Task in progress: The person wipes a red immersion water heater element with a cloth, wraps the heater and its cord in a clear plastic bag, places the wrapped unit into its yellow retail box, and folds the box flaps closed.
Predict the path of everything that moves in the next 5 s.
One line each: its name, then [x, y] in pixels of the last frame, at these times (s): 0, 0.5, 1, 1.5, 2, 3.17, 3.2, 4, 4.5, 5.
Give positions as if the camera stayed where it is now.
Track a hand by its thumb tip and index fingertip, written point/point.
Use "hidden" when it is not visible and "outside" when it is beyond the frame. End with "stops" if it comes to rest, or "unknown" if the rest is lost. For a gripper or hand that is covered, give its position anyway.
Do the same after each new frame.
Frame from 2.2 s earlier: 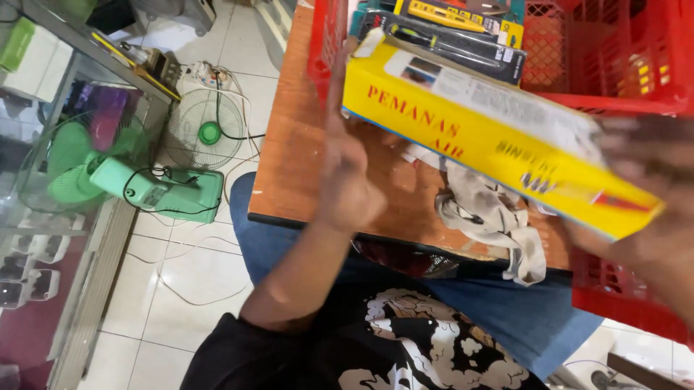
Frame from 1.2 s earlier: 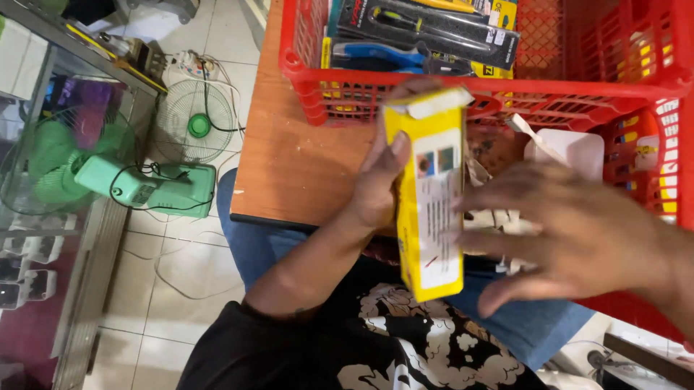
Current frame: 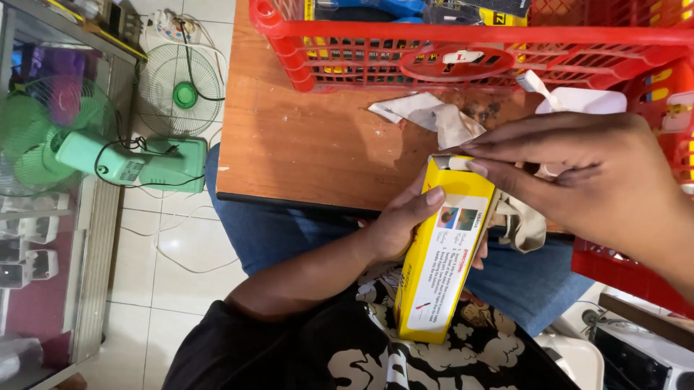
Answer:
yellow water heater box: [445, 249] [434, 253] [431, 249] [432, 250] [437, 253] [464, 229] [465, 225] [483, 130] [485, 117] outside
left hand: [440, 197]/[476, 169] [426, 200]/[466, 183] [409, 192]/[466, 149] [415, 197]/[468, 151] [427, 211]/[477, 153] [441, 301]/[469, 251] [442, 297]/[467, 246] [350, 192]/[349, 144] [359, 189]/[337, 124] outside
right hand: [482, 168]/[472, 150] [489, 212]/[441, 168] [511, 193]/[489, 153] [497, 201]/[484, 175] [511, 204]/[466, 186] [516, 207]/[476, 146] [514, 206]/[473, 140] [573, 91]/[583, 9] [551, 146]/outside [654, 22]/outside

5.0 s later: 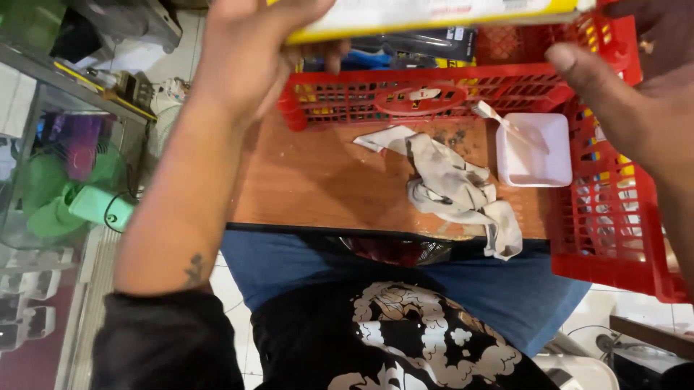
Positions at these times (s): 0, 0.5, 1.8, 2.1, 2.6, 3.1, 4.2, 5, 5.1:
yellow water heater box: [428, 13] [301, 3] [411, 161] [407, 159] [416, 150] [442, 162] [428, 158] [429, 149] [431, 143]
off-white cloth rag: [450, 184] [450, 184] [455, 150] [472, 146] [386, 208] [379, 226] [455, 191] [509, 127] [441, 165]
left hand: outside [341, 9]/outside [362, 196]/[342, 172] [359, 199]/[342, 173] [365, 197]/[346, 172] [390, 219]/[368, 166] [382, 229]/[392, 245] [388, 211]/[361, 182] [390, 213]/[364, 187]
right hand: [547, 59]/outside [621, 5]/outside [444, 176]/[470, 145] [377, 218]/[393, 187] [406, 199]/[432, 219] [396, 239]/[387, 199] [448, 160]/[440, 160] [508, 147]/[519, 127] [495, 146]/[515, 129]

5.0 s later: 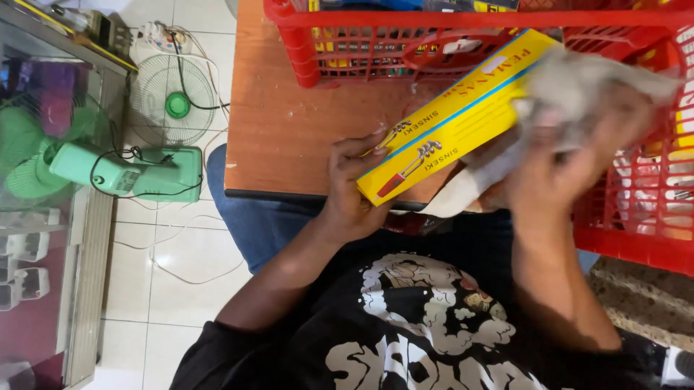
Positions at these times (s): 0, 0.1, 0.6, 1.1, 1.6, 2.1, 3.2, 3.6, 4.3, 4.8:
yellow water heater box: [461, 119] [461, 112] [473, 115] [454, 124] [414, 121] [397, 135] [400, 130] [404, 127] [309, 31] hidden
off-white cloth rag: [564, 97] [478, 139] [398, 186] [503, 124] [539, 138] [441, 103] [459, 113] [466, 149] [444, 152] [445, 153]
left hand: [408, 186]/[381, 154] [409, 188]/[384, 159] [404, 196]/[380, 167] [396, 187]/[373, 168] [369, 180]/[371, 154] [375, 208]/[361, 175] [356, 178]/[358, 174] [361, 182]/[357, 151] [290, 43]/outside unknown
right hand: [554, 121]/[567, 97] [540, 118]/[563, 99] [393, 215]/[407, 186] [460, 164]/[504, 172] [540, 138]/[563, 116] [436, 114]/[451, 93] [447, 139]/[453, 114] [471, 155]/[492, 147] [438, 175]/[452, 146] [437, 176]/[453, 146]

